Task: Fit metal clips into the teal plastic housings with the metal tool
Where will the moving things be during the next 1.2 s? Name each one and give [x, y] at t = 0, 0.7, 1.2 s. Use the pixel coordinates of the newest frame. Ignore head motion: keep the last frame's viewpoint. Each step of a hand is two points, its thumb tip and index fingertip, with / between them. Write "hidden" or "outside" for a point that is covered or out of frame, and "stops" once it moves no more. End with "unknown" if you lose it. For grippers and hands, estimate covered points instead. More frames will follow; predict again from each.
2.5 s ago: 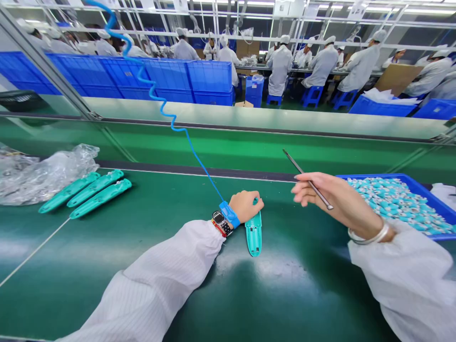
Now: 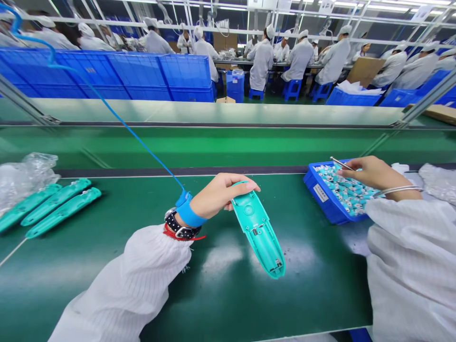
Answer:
metal tool: [345, 165] [332, 169] [336, 167]
teal plastic housing: [259, 231] [253, 232] [266, 246]
left hand: [258, 186]/[259, 193] [270, 203]/[262, 207] [284, 227]/[284, 225]
right hand: [337, 174]/[344, 178] [327, 176]/[332, 178] [331, 176]/[335, 177]

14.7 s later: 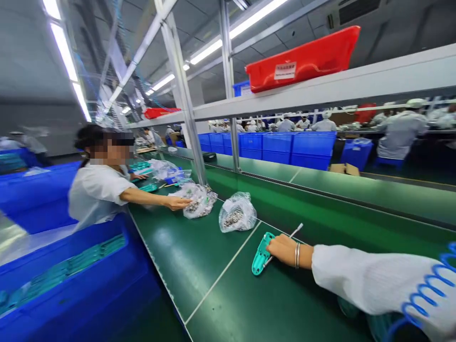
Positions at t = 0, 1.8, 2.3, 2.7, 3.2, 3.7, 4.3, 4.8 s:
metal tool: [285, 243] hidden [294, 226] [306, 213] outside outside [406, 258] [370, 257]
teal plastic housing: [263, 254] [322, 274] [322, 274] [322, 274] [326, 263] [331, 269] [332, 276] [333, 280]
clear plastic bag of metal clips: [237, 213] [237, 213] [249, 219] [252, 217] stops
right hand: [271, 249]/[271, 254] [249, 230]/[244, 217] [270, 233]/[269, 232] [302, 217]/[300, 219] outside outside [415, 234]/[408, 259] [372, 239]/[372, 266]

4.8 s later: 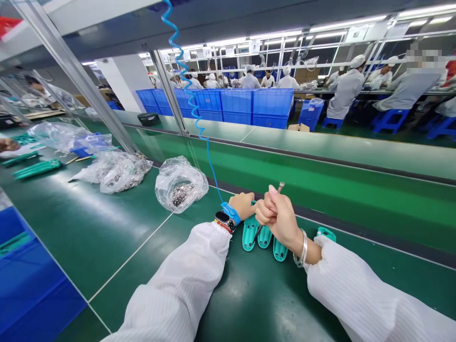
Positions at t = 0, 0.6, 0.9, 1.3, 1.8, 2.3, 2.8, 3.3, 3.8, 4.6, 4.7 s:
metal tool: [271, 204] [262, 212] [264, 221] [261, 220] [255, 221] [269, 202] [268, 200] [265, 205] [294, 189] [289, 211] [285, 213]
teal plastic housing: [265, 234] [265, 234] [265, 234] [265, 234] [265, 234] [265, 234] [265, 234] [265, 234] [265, 234] [268, 225] [268, 225]
left hand: [260, 202]/[253, 204] [263, 203]/[255, 208] [264, 201]/[256, 207] [264, 201]/[257, 207] [265, 201]/[257, 208] [265, 202]/[257, 207] [265, 202]/[257, 208] [263, 204]/[256, 209] [264, 201]/[254, 206] [281, 204]/[274, 198] [281, 205]/[275, 199]
right hand: [271, 187]/[275, 211] [258, 201]/[265, 223] [257, 213]/[267, 234] [262, 203]/[268, 226] [253, 209]/[261, 230] [267, 184]/[275, 207] [272, 183]/[276, 203] [263, 191]/[269, 213] [295, 172]/[298, 195] [296, 193]/[296, 218] [292, 197]/[292, 221]

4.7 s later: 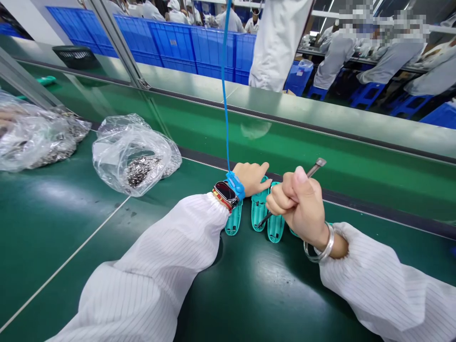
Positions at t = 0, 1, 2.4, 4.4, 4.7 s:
metal tool: [291, 193] [288, 199] [297, 176] [283, 176] [337, 176]
right hand: [309, 170]/[296, 201] [288, 181]/[292, 210] [301, 156]/[298, 186] [280, 164]/[283, 191] [362, 148]/[341, 184]

